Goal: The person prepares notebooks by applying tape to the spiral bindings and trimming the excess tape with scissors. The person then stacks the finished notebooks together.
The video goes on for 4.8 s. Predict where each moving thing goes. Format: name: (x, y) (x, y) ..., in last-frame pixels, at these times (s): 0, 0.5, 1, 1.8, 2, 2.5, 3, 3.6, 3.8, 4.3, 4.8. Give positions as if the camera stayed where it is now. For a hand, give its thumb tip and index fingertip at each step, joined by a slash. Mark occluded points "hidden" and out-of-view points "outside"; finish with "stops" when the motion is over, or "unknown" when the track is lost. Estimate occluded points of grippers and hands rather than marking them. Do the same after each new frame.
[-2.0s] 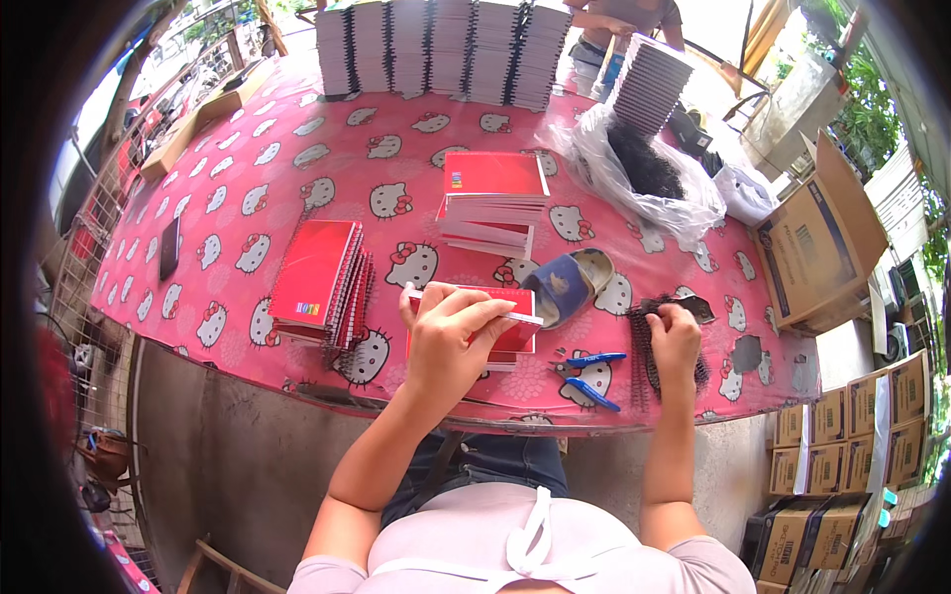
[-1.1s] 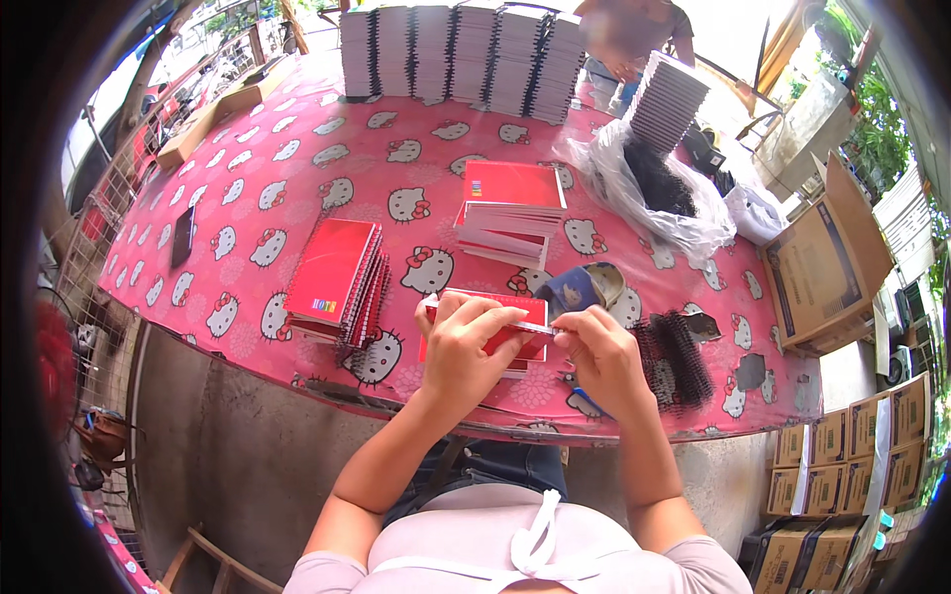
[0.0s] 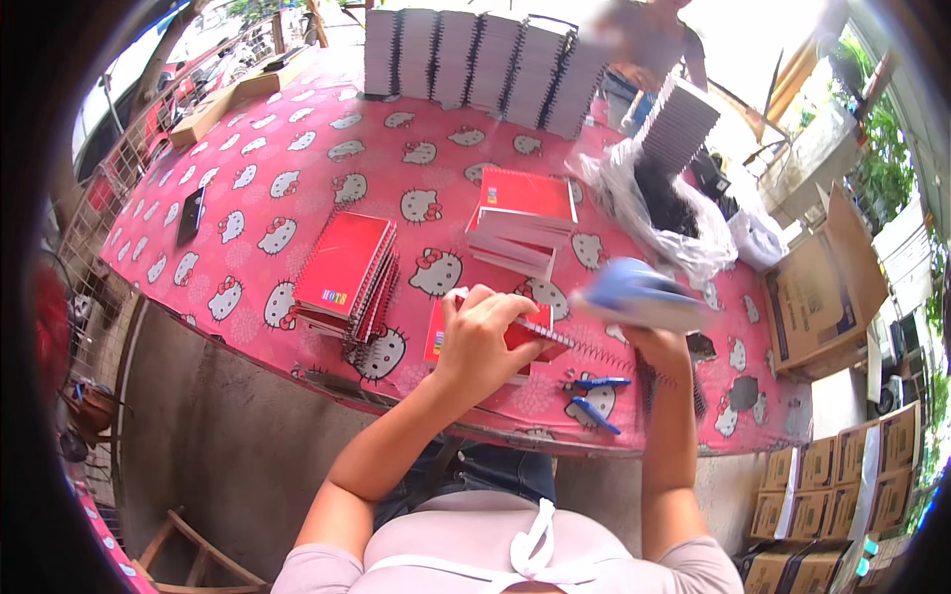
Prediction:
blue slide sandal: (642, 297) (579, 289) (619, 259) (609, 273) stops
blue-handled cutting pliers: (591, 398) (591, 398) (591, 398) (536, 388) (536, 419) (601, 396) stops
red notebook: (517, 333) (510, 329) (518, 325) (493, 324) (494, 328) (436, 292) (339, 264) (342, 249) stops
red notebook: hidden hidden hidden hidden hidden (484, 329) (518, 326) (495, 330) (514, 324) stops
black spiral binding coil: (602, 355) (551, 330) (525, 307) (523, 330) (526, 335) (434, 288) hidden hidden hidden hidden hidden
left hand: (541, 345)/(530, 314) (490, 313)/(476, 283) (486, 309)/(478, 288) (509, 370)/(501, 355) (500, 377)/(502, 369) (405, 285)/(397, 261) (393, 225)/(401, 163) (476, 348)/(466, 289) (519, 342)/(522, 306) (530, 337)/(529, 321) (527, 339)/(530, 318)
right hand: (593, 319)/(605, 299) (565, 303)/(567, 271) (623, 293)/(645, 271) (533, 409)/(545, 368) (544, 407)/(528, 406) (552, 318)/(570, 297) (543, 335)/(563, 308) (500, 343)/(525, 321) (513, 351)/(530, 327) (650, 346)/(660, 340) (656, 343)/(657, 331)

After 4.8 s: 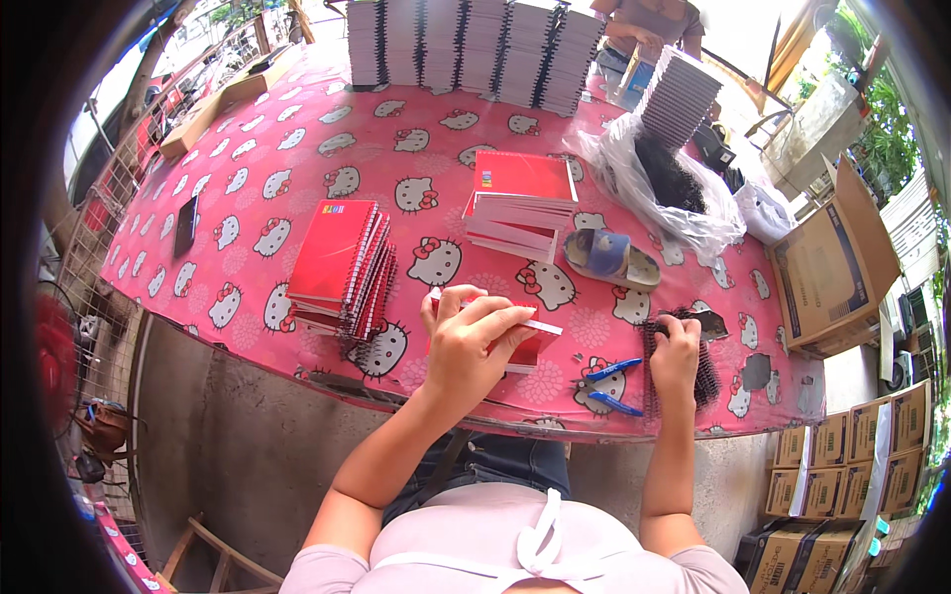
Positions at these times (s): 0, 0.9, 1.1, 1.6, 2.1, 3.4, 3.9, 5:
blue slide sandal: (612, 258) (612, 258) (612, 258) (612, 258) (606, 252) (586, 246) (615, 255) (615, 255)
blue-handled cutting pliers: (606, 385) (606, 385) (606, 385) (606, 385) (606, 385) (606, 385) (594, 391) (591, 355)
red notebook: (502, 327) (498, 332) (499, 332) (503, 330) (511, 334) (518, 326) (479, 311) (326, 249)
black spiral binding coil: (649, 368) (586, 341) (587, 339) (579, 336) (601, 352) (532, 308) (514, 314) (361, 251)
left hand: (525, 333)/(527, 311) (528, 336)/(523, 316) (528, 339)/(524, 315) (526, 338)/(525, 317) (530, 341)/(522, 316) (469, 318)/(465, 294) (497, 363)/(501, 351) (282, 262)/(280, 277)
right hand: (660, 329)/(661, 315) (575, 337)/(563, 318) (559, 343)/(565, 311) (544, 344)/(560, 323) (616, 283)/(637, 251) (609, 267)/(622, 253) (583, 406)/(597, 368) (562, 345)/(590, 321)

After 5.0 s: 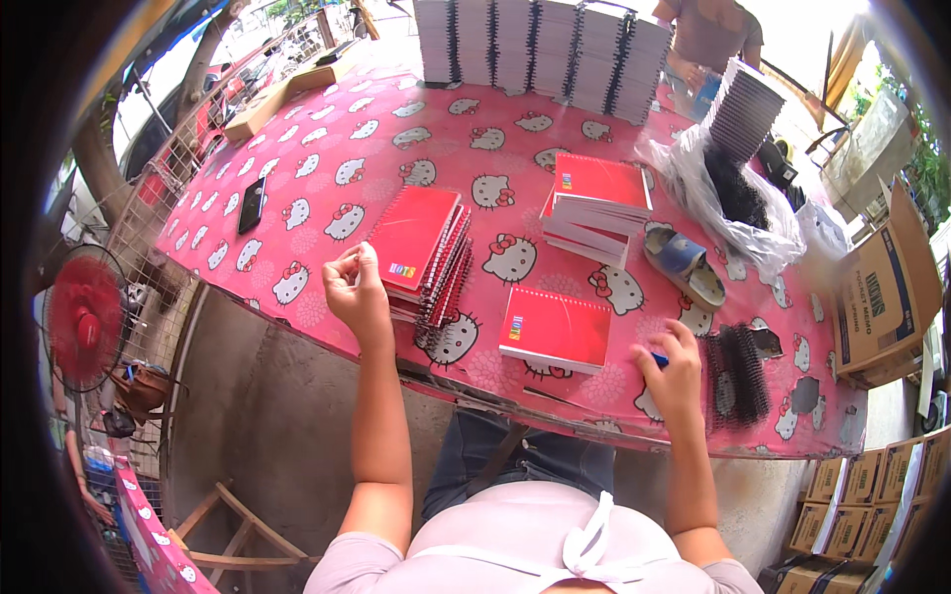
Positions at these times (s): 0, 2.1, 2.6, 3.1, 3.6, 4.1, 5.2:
blue slide sandal: (684, 264) (684, 264) (684, 264) (681, 256) (727, 321) (612, 285) (699, 267)
blue-handled cutting pliers: (658, 361) (663, 376) (663, 376) (663, 376) (663, 376) (663, 376) (605, 385)
red notebook: (557, 325) (574, 326) (574, 326) (580, 326) (591, 326) (577, 333) (556, 315)
black spiral binding coil: hidden (672, 334) (653, 338) (669, 351) (639, 341) (611, 329) (585, 321)
left hand: (360, 244)/(356, 258) (610, 336)/(602, 319) (605, 336)/(603, 316) (612, 339)/(606, 320) (614, 342)/(598, 313) (561, 313)/(546, 280) (575, 349)/(564, 338)
right hand: (630, 350)/(658, 328) (649, 337)/(650, 322) (632, 334)/(641, 325) (693, 285)/(704, 266) (666, 324)/(667, 302) (627, 294)/(630, 269) (603, 410)/(619, 370)

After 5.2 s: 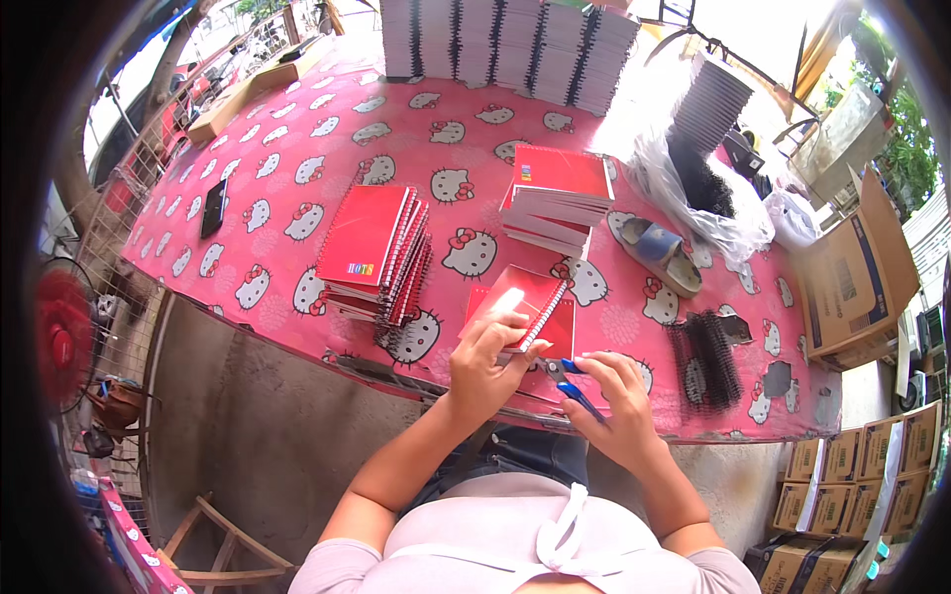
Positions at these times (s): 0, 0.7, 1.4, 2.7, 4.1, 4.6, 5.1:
blue slide sandal: (660, 254) (660, 254) (660, 254) (660, 254) (660, 254) (645, 250) (638, 258)
blue-handled cutting pliers: (568, 379) (634, 369) (639, 380) stops
red notebook: (516, 309) (440, 264) (352, 234) stops
red notebook: hidden (525, 323) (559, 313) (560, 326) (539, 325) (545, 327) (549, 329)
black spiral binding coil: (545, 313) (438, 257) hidden hidden hidden hidden hidden
black spiral binding coil: hidden hidden hidden (611, 335) (598, 339) (626, 343) (629, 348)
left hand: (536, 343)/(524, 332) (389, 240)/(380, 219) (482, 303)/(437, 224) (571, 335)/(565, 318) (563, 339)/(563, 318) (574, 336)/(566, 315) (577, 339)/(568, 309)
right hand: (568, 403)/(583, 362) (615, 383)/(638, 353) (583, 328)/(601, 314) (602, 339)/(608, 314) (612, 304)/(613, 295) (667, 279)/(675, 274) (636, 301)/(643, 277)

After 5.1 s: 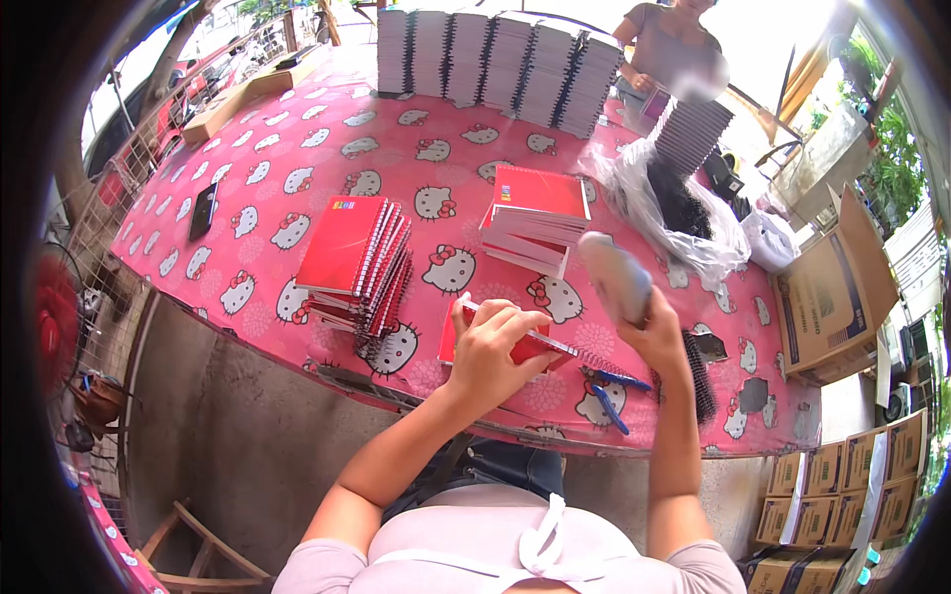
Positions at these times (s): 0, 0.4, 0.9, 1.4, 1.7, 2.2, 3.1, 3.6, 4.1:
blue slide sandal: (617, 278) (607, 317) (559, 289) (638, 262) (622, 271) stops
blue-handled cutting pliers: (608, 391) (608, 391) (608, 391) (608, 391) (596, 389) (544, 395) (616, 382) stops
red notebook: (526, 342) (530, 342) (522, 343) (530, 335) (507, 330) (512, 332) (343, 243) stops
black spiral binding coil: (606, 365) (590, 357) (555, 339) (540, 318) (532, 343) (537, 340) (380, 246) hidden hidden
left hand: (554, 354)/(547, 325) (554, 352)/(548, 312) (508, 330)/(489, 294) (502, 323)/(495, 308) (511, 377)/(512, 366) (523, 377)/(511, 363) (301, 249)/(294, 260) (484, 338)/(466, 280) (538, 340)/(533, 326)
right hand: (614, 320)/(622, 297) (603, 322)/(607, 307) (570, 316)/(568, 290) (636, 296)/(657, 281) (595, 398)/(618, 366) (543, 417)/(557, 381) (542, 333)/(565, 320) (519, 345)/(542, 333) (659, 360)/(670, 355)

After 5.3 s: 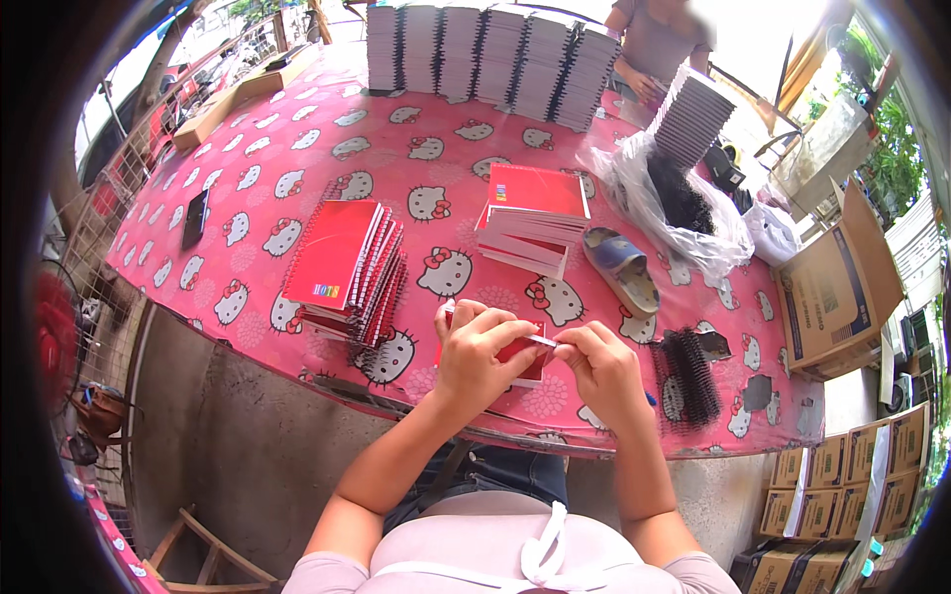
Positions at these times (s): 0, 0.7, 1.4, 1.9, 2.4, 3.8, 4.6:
blue slide sandal: (621, 270) (628, 255) (565, 302) (610, 251) (626, 283) stops
blue-handled cutting pliers: (649, 398) (649, 398) (649, 398) (649, 398) (602, 388) (630, 389) (630, 389)
red notebook: (505, 340) (512, 340) (524, 342) (519, 339) (495, 328) (327, 245) (327, 245)
red notebook: hidden hidden hidden hidden hidden (539, 342) (520, 348)
black spiral binding coil: (572, 349) (598, 366) (557, 349) (540, 332) (524, 329) hidden hidden
left hand: (534, 351)/(532, 330) (534, 353)/(523, 329) (524, 338)/(510, 301) (481, 330)/(478, 303) (511, 373)/(510, 362) (411, 244)/(380, 156) (544, 348)/(540, 339)
right hand: (553, 353)/(568, 338) (629, 285)/(645, 272) (581, 320)/(584, 290) (616, 284)/(629, 263) (588, 403)/(614, 373) (556, 343)/(577, 323) (667, 356)/(676, 350)

